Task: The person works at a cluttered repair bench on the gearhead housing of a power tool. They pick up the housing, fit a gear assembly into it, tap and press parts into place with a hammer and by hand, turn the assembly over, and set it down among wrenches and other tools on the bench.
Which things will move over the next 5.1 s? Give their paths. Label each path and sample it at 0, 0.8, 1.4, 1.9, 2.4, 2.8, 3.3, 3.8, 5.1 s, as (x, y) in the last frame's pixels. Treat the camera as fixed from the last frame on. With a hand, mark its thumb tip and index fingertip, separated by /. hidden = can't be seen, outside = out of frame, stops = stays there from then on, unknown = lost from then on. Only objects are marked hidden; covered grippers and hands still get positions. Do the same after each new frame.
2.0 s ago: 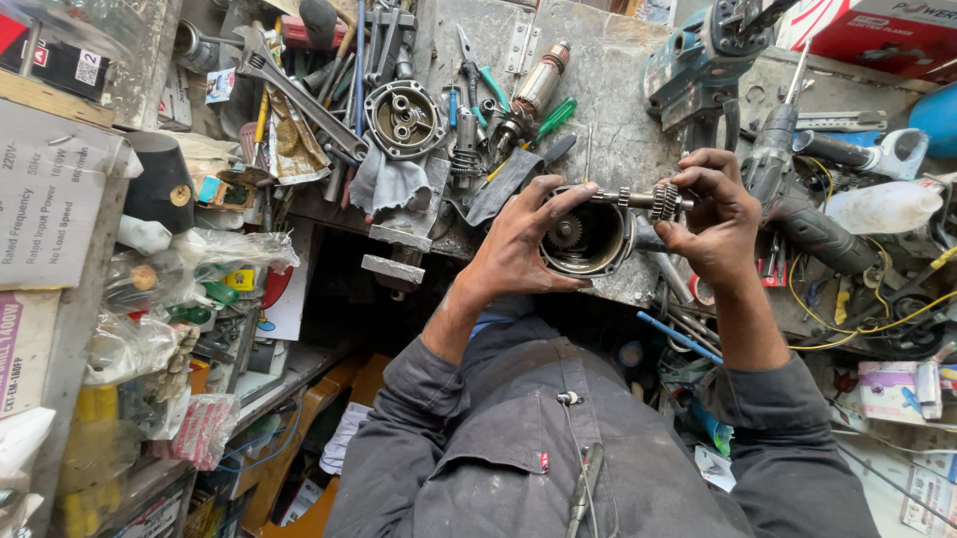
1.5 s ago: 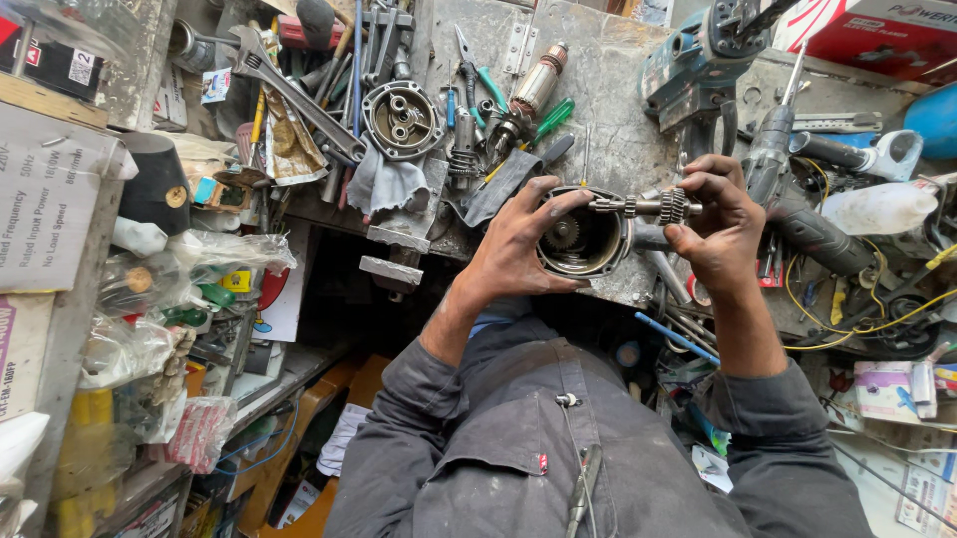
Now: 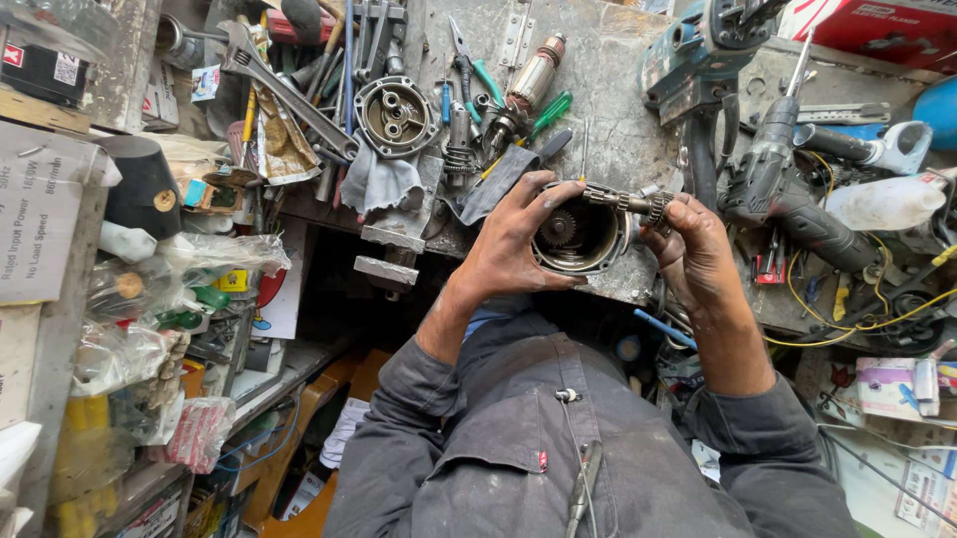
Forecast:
steel shaft with gears: (630, 202) (624, 202) (646, 205) (650, 213) (636, 214) (629, 216) (625, 221) stops
left hand: (578, 282)/(580, 183) (576, 279)/(573, 181) (569, 273)/(564, 196) (572, 274)/(565, 202) (582, 274)/(583, 182) (578, 276)/(582, 185) (577, 276)/(582, 191) (574, 276)/(583, 192) (575, 274)/(574, 191)
right hand: (676, 206)/(662, 202) (675, 201)/(651, 203) (692, 210)/(676, 195) (699, 216)/(678, 208) (679, 223)/(666, 209) (651, 237)/(659, 204) (641, 244)/(654, 207) stops

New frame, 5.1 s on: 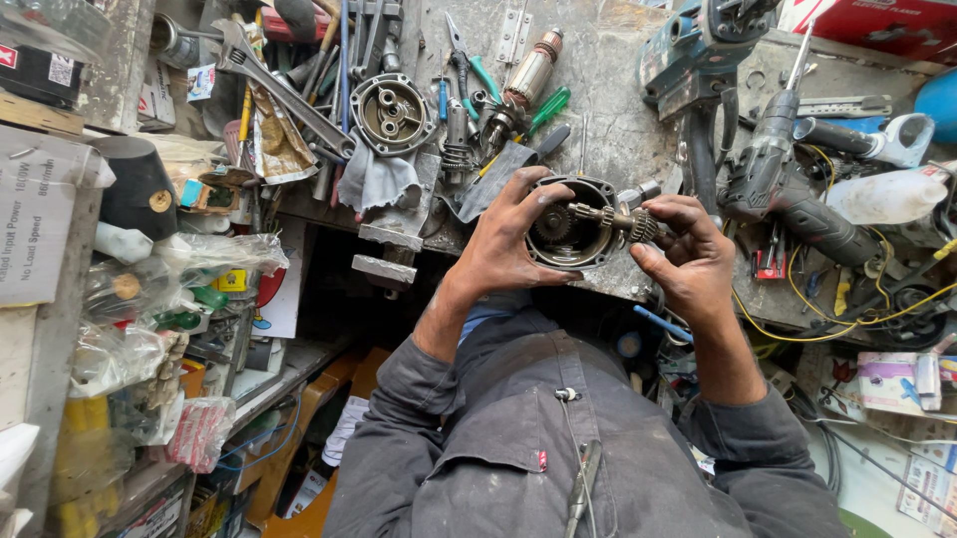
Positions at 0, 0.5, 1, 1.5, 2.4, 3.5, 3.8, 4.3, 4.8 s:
metal gearhead housing with black side handle: (570, 224) (552, 222) (548, 234) (557, 256) (565, 226) (588, 247) (589, 257) (586, 250) (579, 246)
steel shaft with gears: (619, 220) (658, 229) (654, 175) (610, 170) hidden (578, 176) stops
left hand: (573, 275)/(571, 192) (556, 273)/(548, 203) (546, 287)/(548, 218) (546, 301)/(550, 228) (567, 276)/(554, 204) (593, 301)/(596, 228) (602, 310)/(603, 238) (596, 311)/(600, 240) (591, 309)/(597, 239)
right hand: (637, 251)/(652, 211) (682, 256)/(704, 227) (664, 195)/(682, 165) (614, 182)/(616, 154) (571, 259)/(582, 219) (589, 285)/(593, 255) (589, 288)/(575, 276) (593, 289)/(593, 269) (585, 286)/(586, 267)

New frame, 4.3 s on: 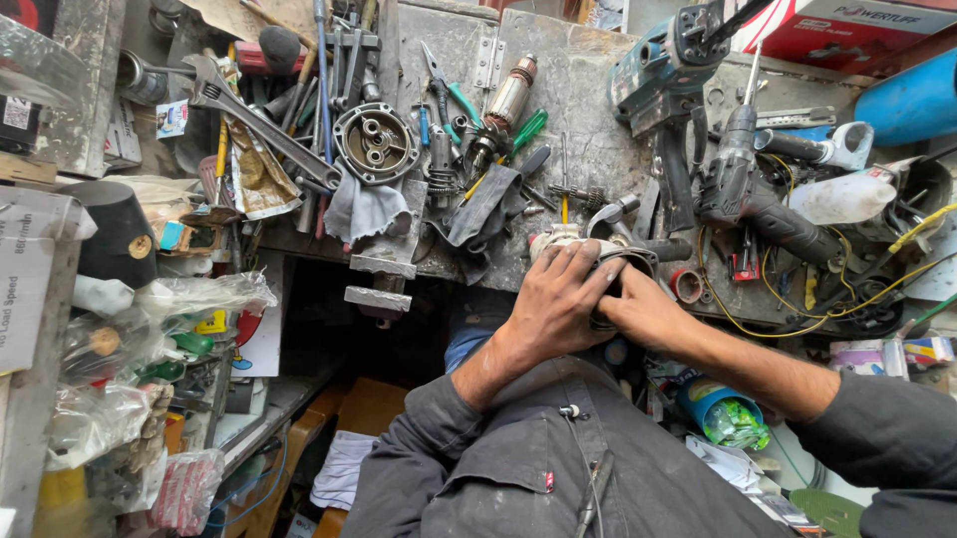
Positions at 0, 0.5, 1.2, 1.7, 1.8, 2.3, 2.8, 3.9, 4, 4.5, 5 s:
metal gearhead housing with black side handle: (601, 266) (595, 263) (594, 264) (593, 263) (594, 262) (593, 263) (596, 258) (600, 259) (600, 259) (585, 255) (575, 260)
left hand: (614, 326)/(617, 256) (609, 324)/(614, 255) (605, 327)/(613, 257) (606, 323)/(611, 254) (604, 326)/(611, 256) (605, 324)/(609, 253) (606, 320)/(611, 249) (613, 321)/(613, 247) (612, 321)/(614, 248) (610, 301)/(622, 235) (599, 307)/(562, 251)
right hand: (602, 303)/(599, 283) (595, 301)/(591, 282) (591, 303)/(584, 275) (588, 305)/(577, 282) (588, 304)/(580, 277) (585, 304)/(573, 301) (592, 299)/(600, 285) (595, 296)/(599, 285) (594, 292)/(602, 285) (597, 293)/(594, 292) (594, 289)/(586, 276)

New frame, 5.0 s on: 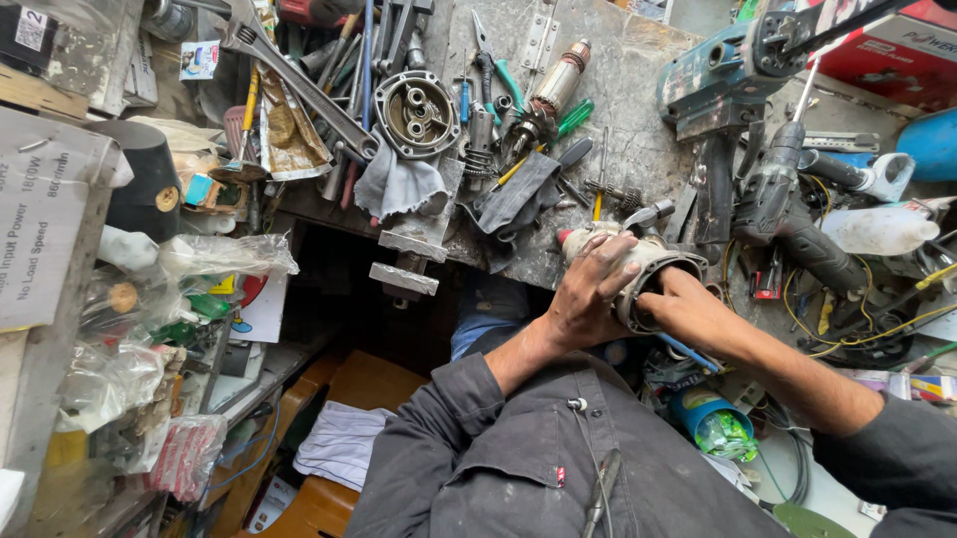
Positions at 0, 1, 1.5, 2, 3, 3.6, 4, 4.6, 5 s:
metal gearhead housing with black side handle: (640, 272) (645, 269) (627, 253) (629, 252) (622, 249) (586, 245) (586, 247) (623, 255) (600, 261)
left hand: (652, 322)/(635, 264) (643, 311)/(629, 214) (626, 304)/(608, 196) (627, 305)/(610, 196) (624, 305)/(608, 193) (600, 299)/(579, 195) (597, 301)/(582, 200) (620, 311)/(606, 196) (599, 318)/(592, 205)
right hand: (642, 301)/(630, 285) (639, 281)/(619, 249) (764, 276)/(740, 232) (763, 270)/(748, 240) (724, 278)/(744, 240) (716, 229)/(713, 206) (682, 203)/(666, 184) (701, 245)/(691, 216) (695, 218)/(691, 199)

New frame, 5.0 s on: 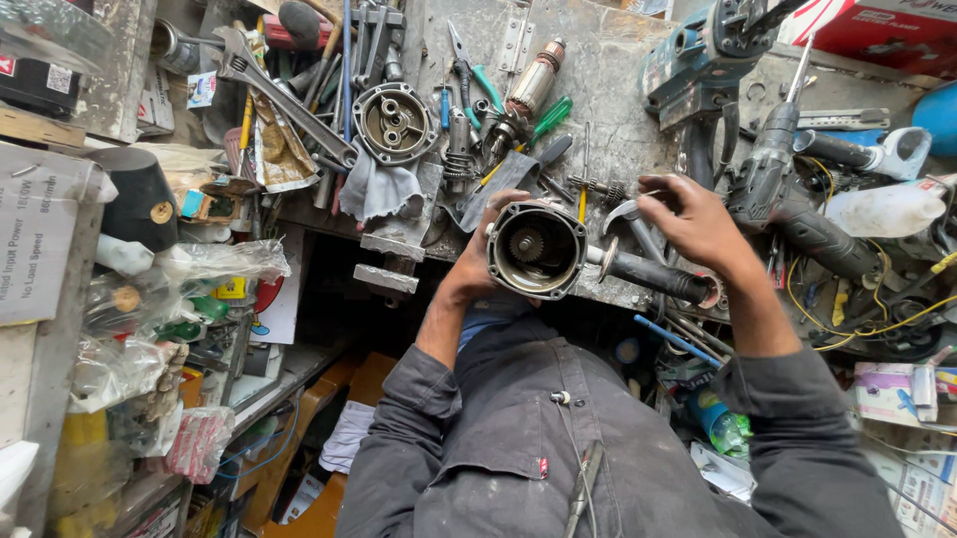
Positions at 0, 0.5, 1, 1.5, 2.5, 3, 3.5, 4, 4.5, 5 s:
metal gearhead housing with black side handle: (537, 250) (513, 242) (529, 226) (561, 239) (585, 244) (601, 239) (636, 236) (600, 211) (578, 211) (571, 207)
steel shaft with gears: (597, 188) (597, 181) (649, 216) (669, 278) (693, 297) (684, 258) (689, 260) (700, 260) (677, 258) (665, 256)
left hand: (537, 305)/(527, 196) (527, 281)/(511, 195) (539, 273)/(522, 181) (562, 292)/(548, 188) (584, 292)/(579, 203) (592, 289)/(597, 199) (626, 286)/(639, 199) (611, 240)/(598, 177) (607, 193)/(598, 169) (606, 170)/(567, 146)
right hand: (644, 203)/(644, 185) (584, 189)/(588, 171) (655, 230)/(658, 186) (701, 291)/(673, 235) (736, 309)/(693, 267) (709, 265)/(695, 235) (719, 264)/(711, 244) (729, 270)/(725, 244) (718, 268)/(701, 238) (676, 300)/(685, 236)

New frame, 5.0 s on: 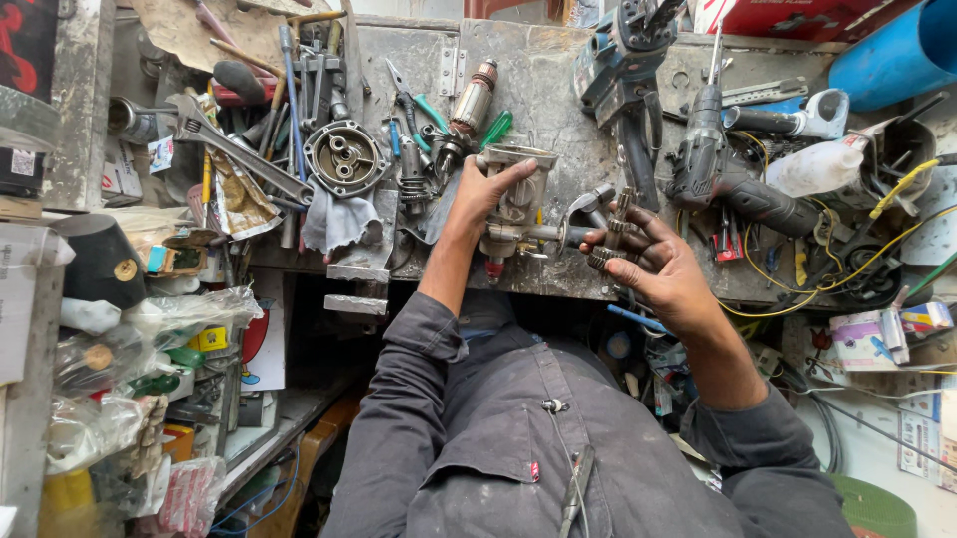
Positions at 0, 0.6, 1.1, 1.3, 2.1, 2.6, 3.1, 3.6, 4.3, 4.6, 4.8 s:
steel shaft with gears: (613, 235) (585, 246) (566, 262) (568, 263) (571, 265) (571, 274) (575, 276) (575, 272) (577, 267) (528, 264) (462, 263)
left hand: (535, 160)/(502, 146) (551, 231)/(549, 186) (543, 251)/(548, 226) (536, 255)/(536, 232) (535, 275)/(512, 220) (536, 284)/(507, 228) (537, 285)/(506, 227) (538, 280)/(517, 231) (551, 282)/(552, 263) (519, 278)/(523, 264) (464, 270)/(474, 264)
right hand: (610, 266)/(611, 206) (582, 286)/(583, 221) (570, 308)/(568, 239) (576, 303)/(584, 222) (583, 293)/(622, 231) (585, 290)/(629, 265) (586, 296)/(637, 272) (591, 311)/(646, 221) (580, 283)/(620, 198) (551, 256)/(556, 208) (485, 229)/(479, 207)

